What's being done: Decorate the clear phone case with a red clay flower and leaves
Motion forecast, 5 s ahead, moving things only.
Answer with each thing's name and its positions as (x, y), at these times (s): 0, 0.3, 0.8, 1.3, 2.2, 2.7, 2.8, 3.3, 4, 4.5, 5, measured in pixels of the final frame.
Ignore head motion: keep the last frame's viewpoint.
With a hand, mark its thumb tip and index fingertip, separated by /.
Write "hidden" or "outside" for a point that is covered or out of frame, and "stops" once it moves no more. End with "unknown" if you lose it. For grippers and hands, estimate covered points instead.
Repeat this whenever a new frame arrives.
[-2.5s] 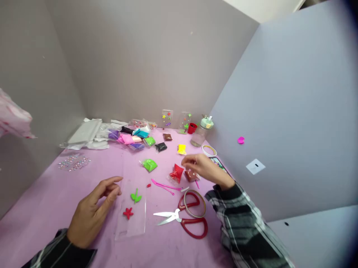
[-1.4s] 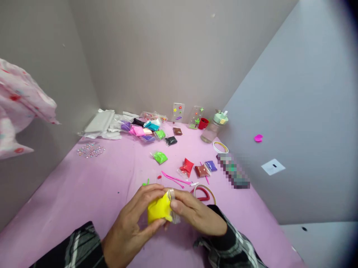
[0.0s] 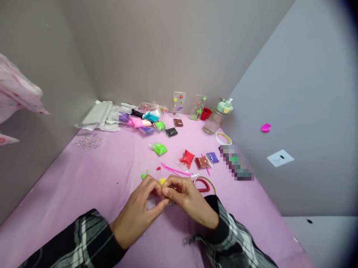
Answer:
left hand: (165, 196)/(161, 199) (163, 191)/(161, 200) (165, 193)/(164, 203) (167, 197)/(162, 202) (164, 189)/(161, 195) (161, 188)/(159, 195) (161, 187)/(160, 195) (159, 188)/(159, 198) (151, 183)/(153, 188) (150, 183)/(157, 181) (151, 182)/(156, 182)
right hand: (160, 190)/(164, 197) (162, 189)/(165, 195) (165, 190)/(167, 193) (164, 193)/(166, 194) (162, 188)/(165, 195) (165, 194)/(164, 196) (165, 194)/(165, 197) (165, 192)/(169, 199) (160, 192)/(159, 174) (159, 191)/(158, 175) (159, 190)/(157, 177)

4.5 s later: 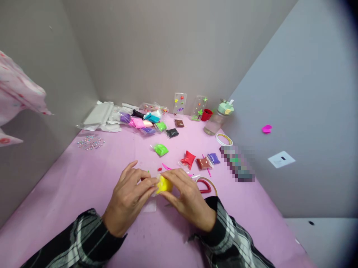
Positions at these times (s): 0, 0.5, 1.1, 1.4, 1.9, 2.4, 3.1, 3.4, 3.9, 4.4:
yellow clay packet: (163, 185) (164, 185) (163, 186) (164, 185) (163, 187) (171, 178) (172, 186) stops
tiny yellow clay ball: hidden hidden hidden hidden (152, 184) (150, 180) (146, 173) (145, 173) (142, 173) (140, 172)
left hand: (152, 184)/(159, 182) (153, 183)/(159, 183) (151, 184)/(154, 186) (153, 185)/(158, 180) (150, 180)/(149, 186) (142, 170)/(138, 177) (144, 174)/(146, 173) (147, 178)/(144, 176) (136, 168)/(130, 185) (141, 170)/(141, 168)
right hand: (161, 192)/(160, 176) (161, 192)/(159, 178) (160, 194)/(159, 179) (161, 192)/(161, 178) (160, 195)/(159, 181) (171, 184)/(169, 168) (167, 186)/(166, 175) (167, 184)/(165, 177) (167, 184)/(165, 180) (166, 184)/(165, 181)

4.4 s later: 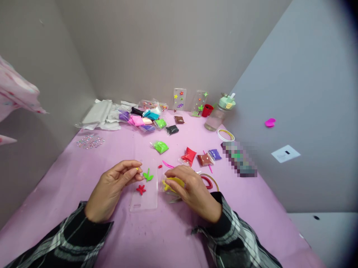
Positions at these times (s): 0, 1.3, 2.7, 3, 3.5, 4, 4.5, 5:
yellow clay packet: (173, 184) (173, 184) (181, 182) stops
pink pointed sculpting tool: hidden hidden (175, 168) (176, 168) (161, 178) (150, 177) (146, 179) (144, 183)
tiny yellow clay ball: (139, 170) hidden hidden hidden (123, 163) hidden hidden hidden
left hand: (139, 168)/(140, 165) (138, 169)/(135, 174) (126, 164)/(124, 165) (126, 162)/(125, 164) (127, 163)/(126, 160) (126, 163)/(126, 163) stops
right hand: (166, 181)/(165, 178) (165, 181)/(164, 181) (185, 167)/(184, 171) (183, 167)/(181, 169) (159, 175)/(153, 177) (147, 177)/(148, 186) (142, 180)/(143, 188) (138, 185)/(142, 188)

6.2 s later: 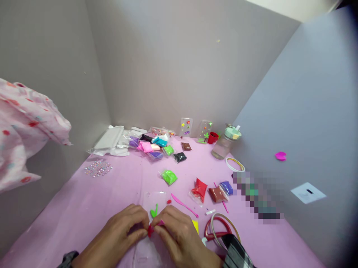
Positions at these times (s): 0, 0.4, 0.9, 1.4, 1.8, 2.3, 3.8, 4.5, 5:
pink pointed sculpting tool: (159, 223) (162, 217) (174, 207) (177, 208) (178, 208) (175, 215) (167, 219) stops
left hand: (148, 229)/(147, 235) (147, 228)/(146, 237) (150, 220)/(152, 224) (151, 224)/(154, 231) (151, 223)/(155, 229) (151, 225)/(150, 232) (149, 229)/(154, 222) stops
right hand: (156, 227)/(151, 233) (158, 220)/(154, 227) (174, 205)/(169, 210) (176, 206)/(172, 213) (176, 206)/(172, 213) (172, 215)/(169, 221) (162, 221)/(158, 227) stops

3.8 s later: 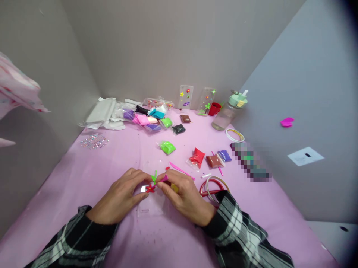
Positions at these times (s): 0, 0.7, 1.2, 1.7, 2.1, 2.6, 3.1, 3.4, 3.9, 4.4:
red clay flower: (150, 188) (150, 188) (150, 188) (150, 188) (149, 188) (151, 181) (159, 183) (158, 187) (155, 181) (157, 182)
pink pointed sculpting tool: (163, 180) (160, 182) (161, 182) (162, 191) (150, 219) (157, 219) stops
tiny yellow clay ball: (150, 187) hidden hidden (150, 188) (149, 188) (151, 182) (160, 183) (158, 187) (155, 181) (157, 182)
left hand: (149, 190)/(153, 184) (150, 190)/(152, 185) (148, 190)/(153, 185) (149, 188)/(152, 180) (145, 186)/(148, 189) (146, 181)/(150, 183) (152, 185)/(154, 183) (152, 185)/(157, 184) (148, 183)/(152, 182) (150, 185)/(155, 184)
right hand: (159, 182)/(156, 187) (156, 186)/(153, 190) (157, 184)/(154, 188) (161, 196)/(156, 199) (152, 210)/(157, 208) (162, 184)/(160, 184) (162, 182)/(161, 185) (161, 186)/(161, 190) (155, 195)/(161, 188) (159, 187)/(157, 188)

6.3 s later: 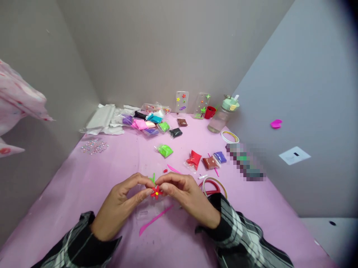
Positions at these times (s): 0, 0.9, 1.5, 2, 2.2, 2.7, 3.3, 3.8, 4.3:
left hand: (152, 188)/(155, 190) (153, 189)/(155, 190) (154, 189)/(155, 193) (154, 189)/(154, 192) (153, 188)/(153, 192) (148, 182)/(153, 178) (151, 188)/(155, 188) (155, 190)/(155, 192) (153, 187)/(154, 192)
right hand: (160, 185)/(154, 188) (159, 185)/(162, 188) (158, 188)/(159, 189) stops

